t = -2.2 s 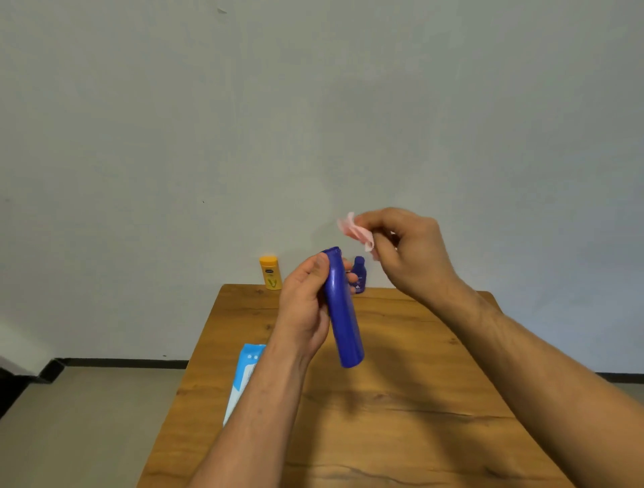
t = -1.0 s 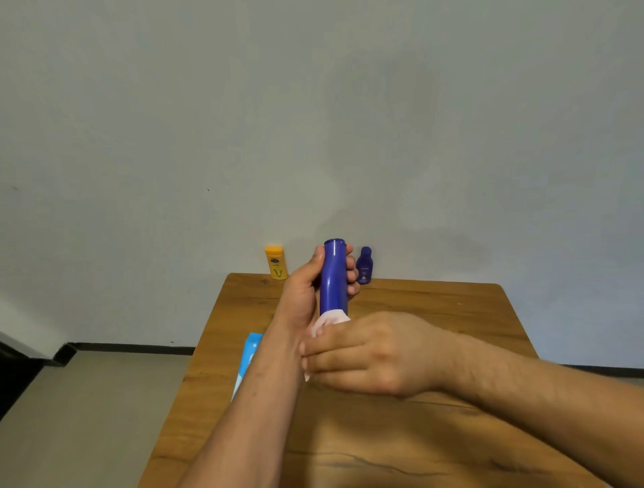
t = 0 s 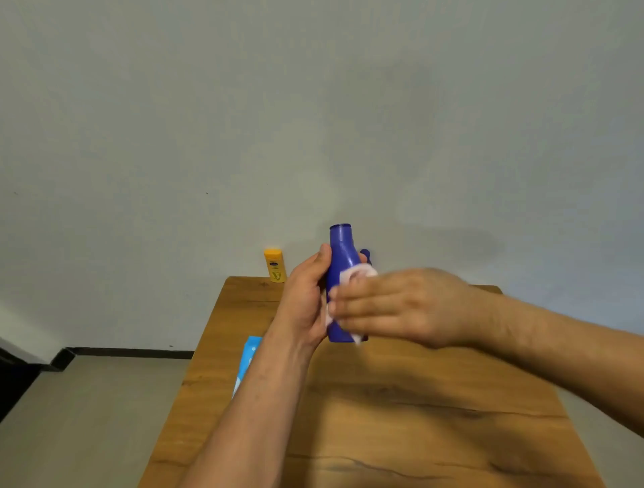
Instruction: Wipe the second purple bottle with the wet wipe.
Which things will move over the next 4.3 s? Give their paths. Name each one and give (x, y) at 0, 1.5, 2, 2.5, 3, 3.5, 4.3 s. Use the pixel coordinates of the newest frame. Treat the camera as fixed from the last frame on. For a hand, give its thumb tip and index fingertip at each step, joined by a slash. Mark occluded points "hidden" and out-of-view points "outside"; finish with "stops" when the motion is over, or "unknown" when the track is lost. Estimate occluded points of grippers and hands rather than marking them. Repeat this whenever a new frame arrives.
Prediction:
tall purple bottle: (344, 283) (348, 287) (357, 293) (341, 281) (337, 280) (350, 287) (328, 283)
pink wet wipe: (352, 287) (339, 304) (354, 250) (343, 268) (341, 313) (349, 250) (323, 298)
left hand: (332, 247)/(358, 252) (358, 263)/(373, 265) (360, 268)/(369, 256) (334, 258)/(359, 257) (324, 260)/(363, 263) (346, 259)/(367, 258) (324, 263)/(350, 259)
right hand: (359, 318)/(335, 310) (355, 317)/(335, 313) (373, 250)/(353, 246) (366, 302)/(332, 300) (357, 332)/(331, 329) (358, 272)/(335, 260) (338, 322)/(311, 315)

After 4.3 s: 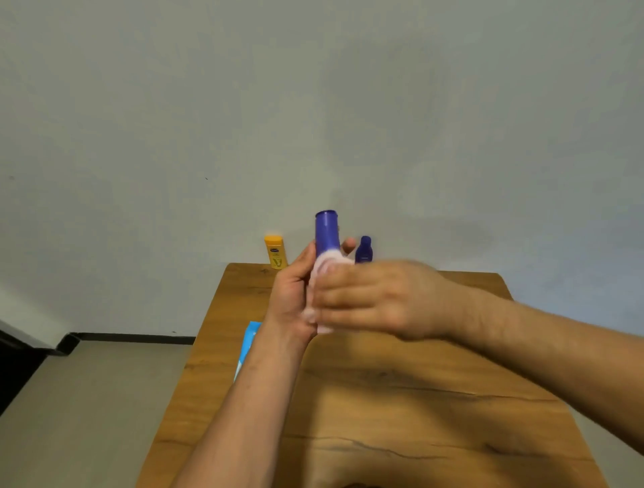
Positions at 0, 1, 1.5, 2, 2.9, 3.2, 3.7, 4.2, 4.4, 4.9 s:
tall purple bottle: (329, 268) (356, 270) (322, 268) (306, 266) (317, 260) (318, 257) (317, 258) (321, 251) (318, 247) (324, 255)
pink wet wipe: (324, 282) (351, 252) (369, 254) (329, 282) (337, 276) (331, 275) (348, 267) (325, 279) (333, 263) (370, 244)
left hand: (325, 247)/(352, 243) (346, 248)/(362, 245) (307, 256)/(319, 252) (299, 264)/(315, 259) (301, 260)/(315, 250) (300, 255)/(319, 250) (306, 249)/(324, 245) (311, 249)/(325, 242) (310, 245)/(324, 237) (309, 247)/(318, 238)
right hand: (339, 305)/(312, 299) (362, 248)/(339, 240) (388, 254)/(373, 243) (338, 277)/(334, 273) (344, 299)/(332, 285) (338, 296)/(324, 287) (350, 268)/(345, 261) (341, 280)/(326, 273) (347, 267)/(333, 261) (381, 242)/(371, 235)

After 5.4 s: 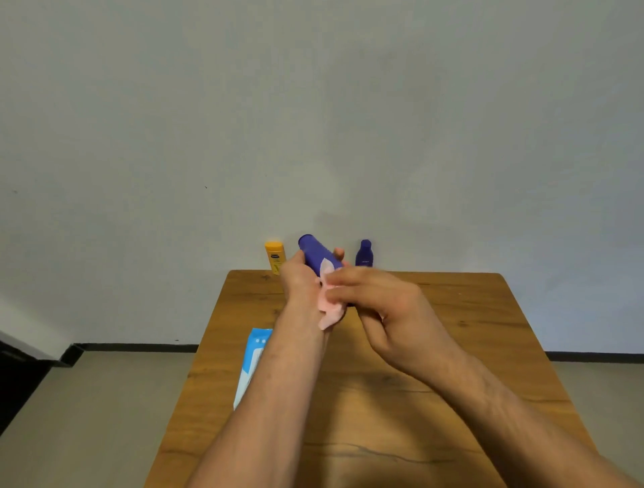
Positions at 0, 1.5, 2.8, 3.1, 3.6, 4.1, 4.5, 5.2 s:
tall purple bottle: (322, 260) (341, 278) (334, 285) (341, 287) (349, 278) (353, 254) (334, 260) (333, 262)
pink wet wipe: (329, 297) (343, 271) (339, 300) (348, 290) (365, 280) (363, 272) (379, 295) (348, 255)
left hand: (318, 248)/(335, 252) (335, 258)/(354, 256) (340, 278)/(351, 275) (348, 275)/(359, 274) (327, 262)/(357, 265) (340, 250)/(367, 259) (310, 246)/(343, 245) (345, 270)/(345, 249)
right hand: (362, 301)/(327, 288) (366, 265)/(325, 251) (337, 350)/(317, 348) (350, 315)/(325, 305) (362, 331)/(333, 331) (372, 295)/(351, 302) (383, 299)/(371, 299) (361, 246)/(346, 237)

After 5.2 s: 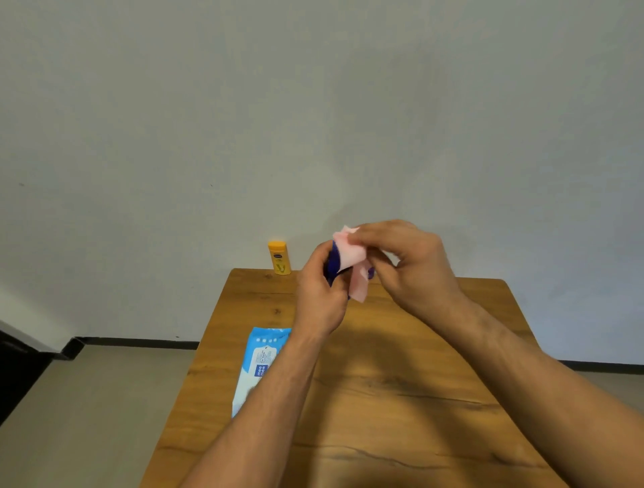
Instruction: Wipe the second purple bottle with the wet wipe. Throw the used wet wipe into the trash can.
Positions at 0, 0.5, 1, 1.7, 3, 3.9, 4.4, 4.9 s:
tall purple bottle: (337, 264) (347, 261) (383, 255) (430, 262) (440, 276) (445, 266) stops
pink wet wipe: (352, 257) (354, 259) (445, 265) (475, 276) (462, 297) (455, 283) (394, 308) (257, 349)
left hand: (349, 272)/(349, 250) (363, 262)/(358, 242) (400, 249)/(383, 224) (446, 254)/(438, 241) (445, 265)/(441, 260) (426, 294)/(418, 275) (352, 325)/(342, 301) (181, 384)/(177, 354)
right hand: (366, 248)/(351, 239) (375, 250)/(360, 249) (468, 261)/(456, 255) (480, 279)/(481, 272) (470, 301)/(468, 294) (464, 288)/(458, 284) (403, 314)/(397, 306) (259, 362)/(263, 349)

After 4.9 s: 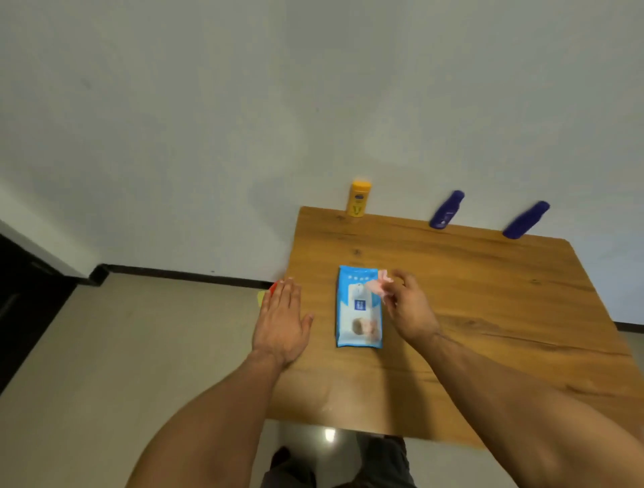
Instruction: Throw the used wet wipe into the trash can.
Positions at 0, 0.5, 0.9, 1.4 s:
pink wet wipe: (380, 284) (296, 264) (254, 254) (272, 272)
left hand: (309, 311)/(295, 283) (243, 297)/(230, 275) (235, 283)/(231, 261) (247, 285)/(249, 269)
right hand: (387, 296)/(385, 285) (306, 280)/(302, 264) (260, 270)/(259, 250) (259, 293)/(270, 274)

